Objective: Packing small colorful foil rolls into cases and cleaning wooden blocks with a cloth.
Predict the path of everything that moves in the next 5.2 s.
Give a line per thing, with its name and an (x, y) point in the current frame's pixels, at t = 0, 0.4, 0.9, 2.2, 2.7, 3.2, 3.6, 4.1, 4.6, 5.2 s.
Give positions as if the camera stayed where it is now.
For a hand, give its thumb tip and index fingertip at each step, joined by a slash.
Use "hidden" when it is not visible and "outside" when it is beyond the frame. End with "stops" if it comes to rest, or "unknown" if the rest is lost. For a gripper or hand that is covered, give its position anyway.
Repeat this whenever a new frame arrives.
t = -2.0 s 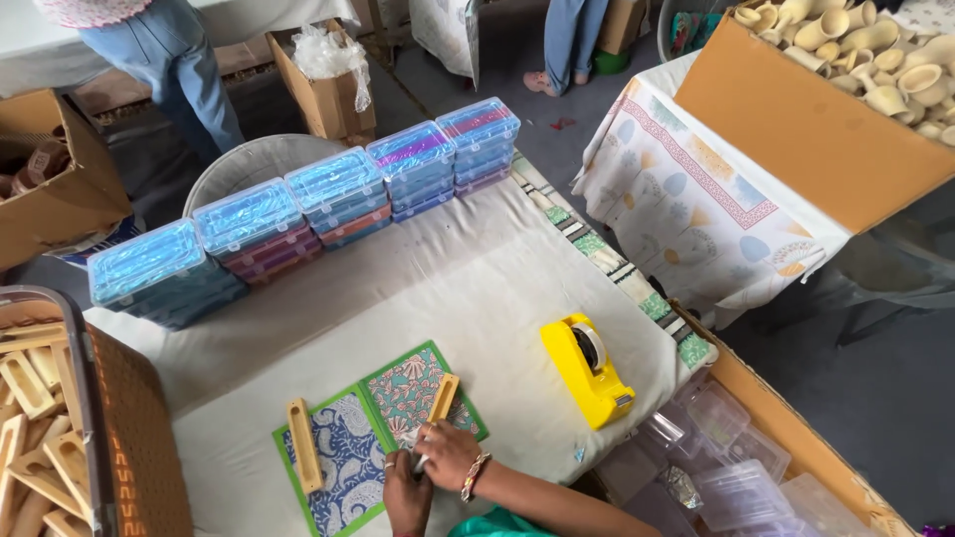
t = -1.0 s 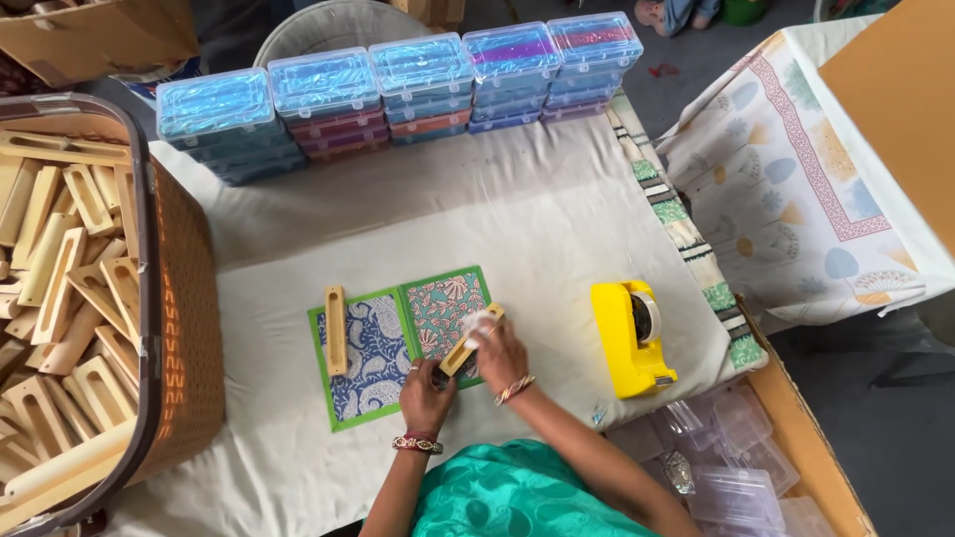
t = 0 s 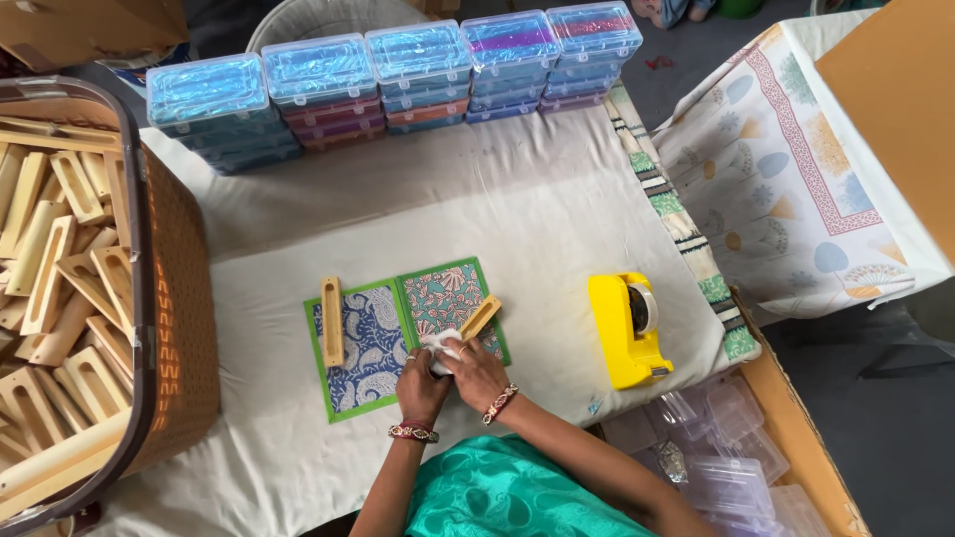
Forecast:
slotted wooden block: (473, 325) (469, 334) (474, 322) (467, 318) (453, 322) (461, 308) (444, 328) (447, 320) (456, 311) (444, 314)
white cloth: (440, 348) (503, 294) (450, 337) (502, 288) (467, 305) (448, 321) (462, 301) (475, 286) (432, 346) (442, 344)
left hand: (449, 370)/(435, 361) (456, 367)/(438, 357) (443, 352)/(434, 365) (454, 351)/(445, 343) (431, 343)/(438, 336) (432, 343)/(437, 333) (420, 344)/(434, 336) (423, 338)/(434, 348) (417, 343)/(429, 341) (411, 339)/(429, 349)
right hand: (458, 367)/(442, 350) (503, 310)/(497, 294) (465, 364)/(446, 350) (508, 305)/(500, 275) (475, 335)/(457, 306) (472, 345)/(441, 326) (474, 335)/(452, 302) (480, 316)/(467, 280) (454, 374)/(426, 345) (457, 362)/(432, 344)

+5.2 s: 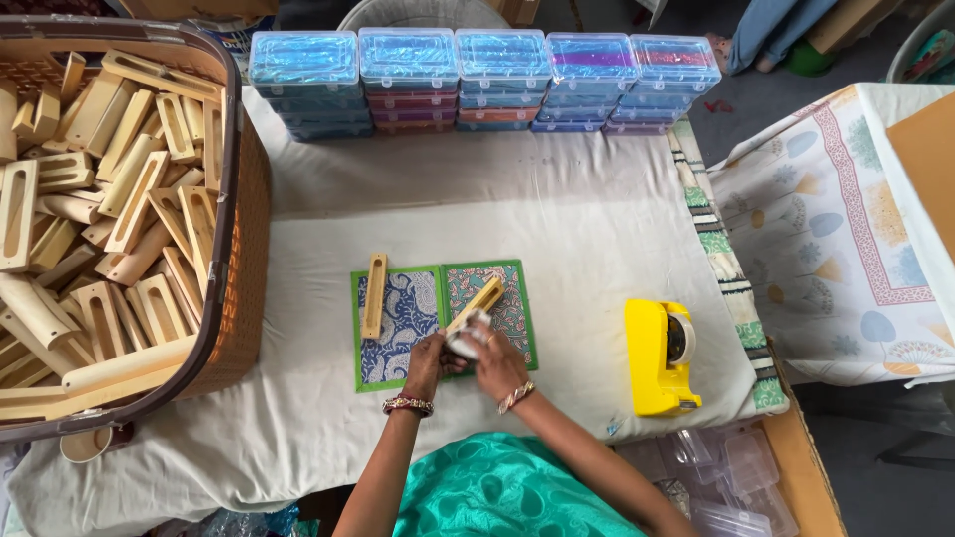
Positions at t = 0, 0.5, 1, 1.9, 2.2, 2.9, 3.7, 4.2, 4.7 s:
slotted wooden block: (473, 307) (472, 306) (465, 317) (465, 319) (472, 308) (466, 327) (462, 306) (473, 300) (474, 326)
white cloth: (469, 336) (489, 307) (496, 293) (478, 306) (456, 343) (490, 290) (454, 324) (450, 316) (498, 323)
left hand: (438, 326)/(453, 339) (445, 330)/(456, 344) (439, 331)/(454, 342) (441, 331)/(452, 345) (435, 329)/(453, 341) (453, 343)/(460, 330) (432, 328)/(452, 334) (442, 332)/(454, 343) (452, 339)/(468, 348)
right hand: (480, 356)/(459, 333) (496, 326)/(481, 301) (499, 319)/(500, 280) (486, 333)/(478, 305) (470, 363)/(453, 338) (490, 315)/(487, 288) (452, 348)/(454, 320) (452, 339)/(448, 322) (502, 285)/(494, 293)

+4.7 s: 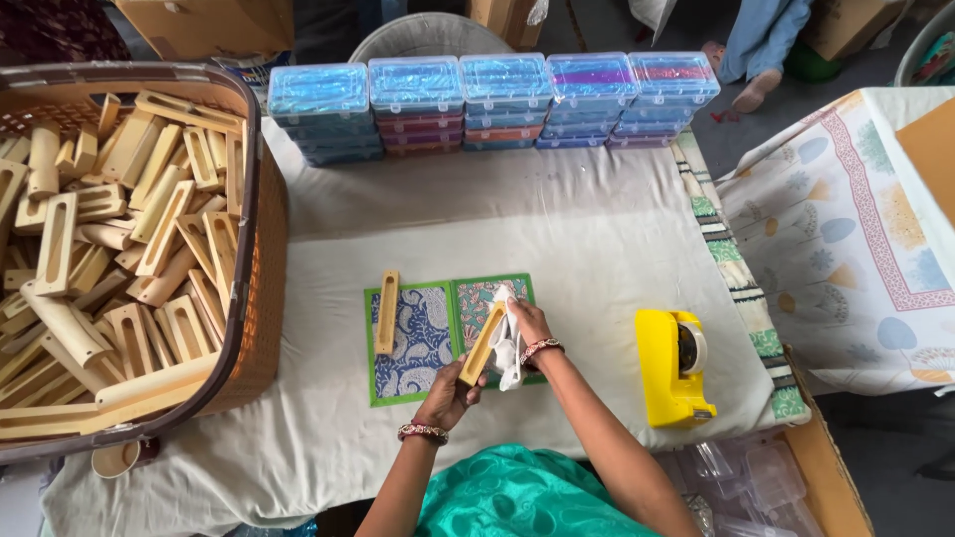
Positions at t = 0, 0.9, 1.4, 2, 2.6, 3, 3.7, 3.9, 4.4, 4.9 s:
slotted wooden block: (483, 343) (500, 348) (469, 329) (474, 364) (467, 324) (460, 346) (458, 343) (457, 342) (460, 329) (459, 340)
white cloth: (507, 340) (516, 331) (481, 365) (475, 330) (459, 355) (466, 312) (466, 302) (473, 304) (450, 339) (487, 334)
left hand: (462, 356)/(478, 365) (498, 369)/(493, 384) (468, 352)/(476, 356) (462, 361)/(474, 378) (445, 349)/(463, 369) (443, 344)/(464, 365) (443, 348)/(463, 370) stops
right hand: (509, 302)/(502, 311) (510, 326)/(514, 323) (480, 376)/(484, 370) (477, 340)/(475, 323) (466, 380)/(458, 358) (471, 333)/(463, 314) (466, 320)/(463, 305) (472, 312)/(472, 300) (458, 360)/(448, 339) (478, 299)/(483, 298)

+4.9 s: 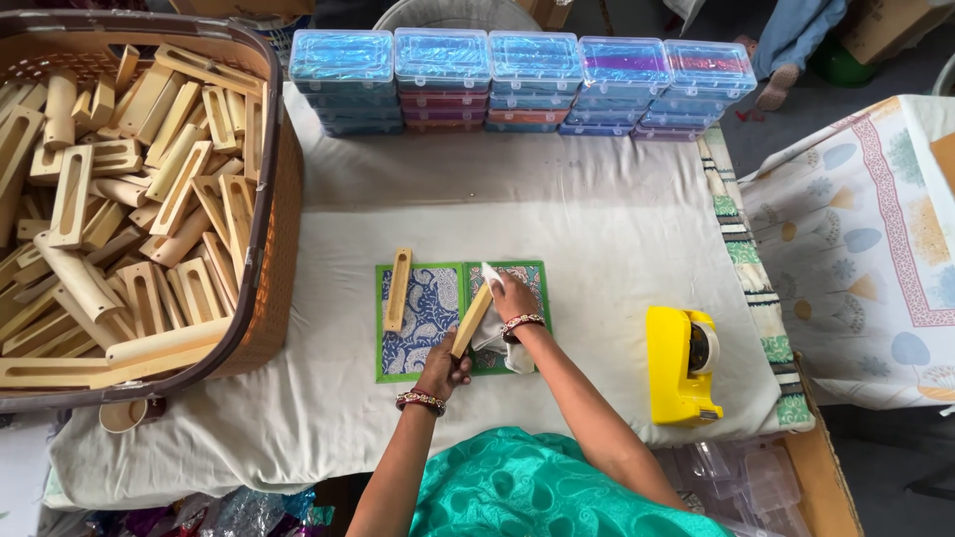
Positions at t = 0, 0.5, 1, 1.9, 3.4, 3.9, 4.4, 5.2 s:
slotted wooden block: (472, 319) (483, 331) (525, 309) (527, 307) (496, 327) (493, 331) (503, 315) (485, 318)
slotted wooden block: (397, 289) (397, 289) (397, 289) (397, 289) (397, 289) (397, 289) (397, 289) (440, 302)
white cloth: (500, 316) (515, 339) (480, 325) (480, 329) (495, 304) (516, 367) (642, 296) (638, 296)
left hand: (451, 325)/(466, 349) (476, 354)/(469, 340) (483, 352)/(478, 343) (483, 341)/(469, 307) (466, 356)/(453, 317) (454, 358)/(450, 335) (454, 338)/(453, 312) (454, 332)/(454, 326)
right hand: (494, 281)/(499, 280) (527, 310)/(533, 311) (478, 340)/(478, 323) (496, 344)/(489, 323) (506, 325)/(493, 303) (533, 344)/(531, 328) (639, 295)/(659, 264) (555, 324)/(566, 308)

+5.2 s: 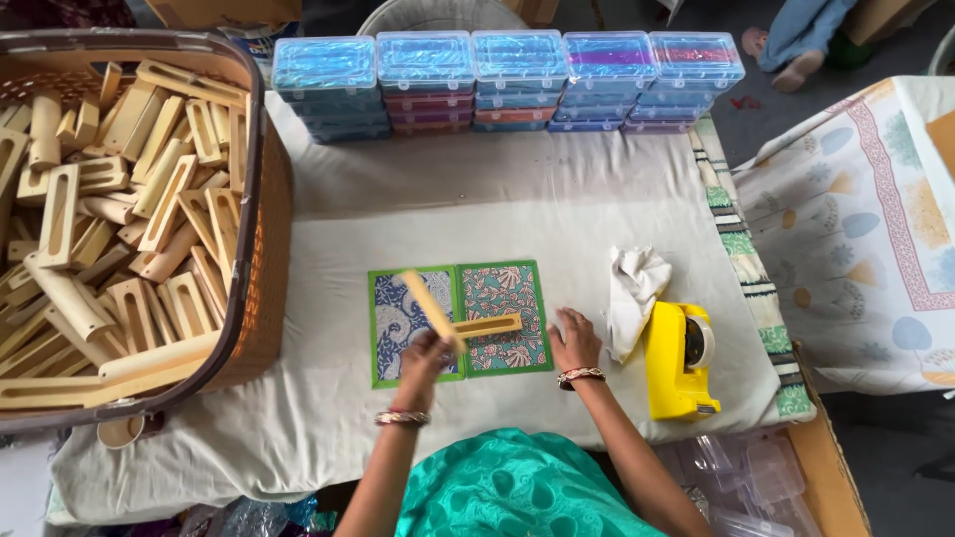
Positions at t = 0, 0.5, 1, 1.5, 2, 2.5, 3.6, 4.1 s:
slotted wooden block: (485, 325) (485, 325) (447, 334) (449, 334) (451, 333) (460, 297) (475, 284) (475, 284)
slotted wooden block: (431, 309) (487, 326) (460, 325) (460, 324) (460, 324) (467, 287) (475, 275) (475, 275)
left hand: (445, 338)/(446, 332) (464, 363)/(461, 352) (423, 358)/(431, 351) (423, 357)/(430, 351) (423, 357)/(431, 351) (424, 358)/(431, 352) (422, 356)/(428, 350) (430, 355)/(437, 347)
right hand: (549, 326)/(559, 309) (499, 345)/(495, 317) (479, 339)/(468, 313) (482, 337)/(471, 312) (482, 335)/(470, 311) (488, 300)/(478, 276) (552, 347)/(560, 326) (557, 339)/(565, 319)

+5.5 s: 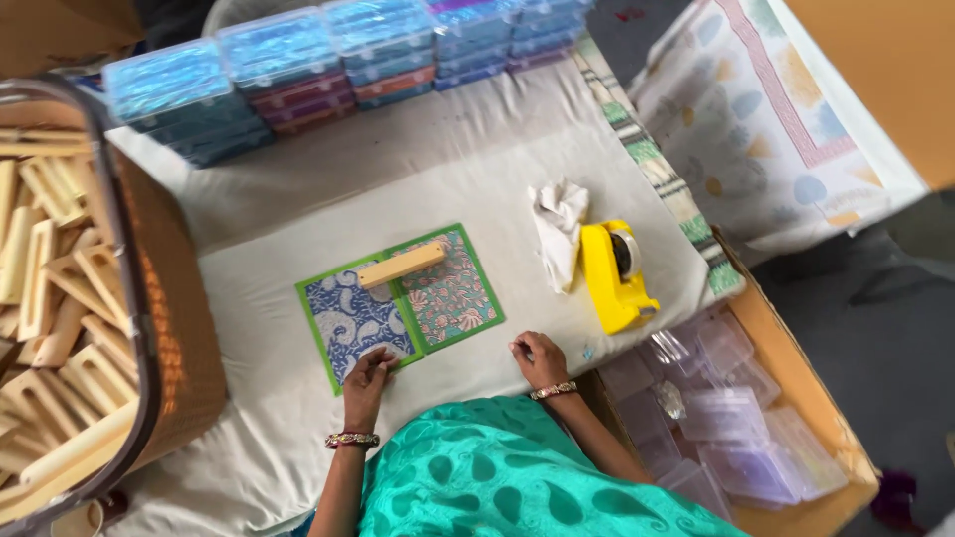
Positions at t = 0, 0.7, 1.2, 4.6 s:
left hand: (383, 363)/(386, 349) (290, 521)/(299, 519) outside outside
right hand: (512, 345)/(519, 344) (531, 316)/(541, 319) (514, 301)/(523, 304) unknown

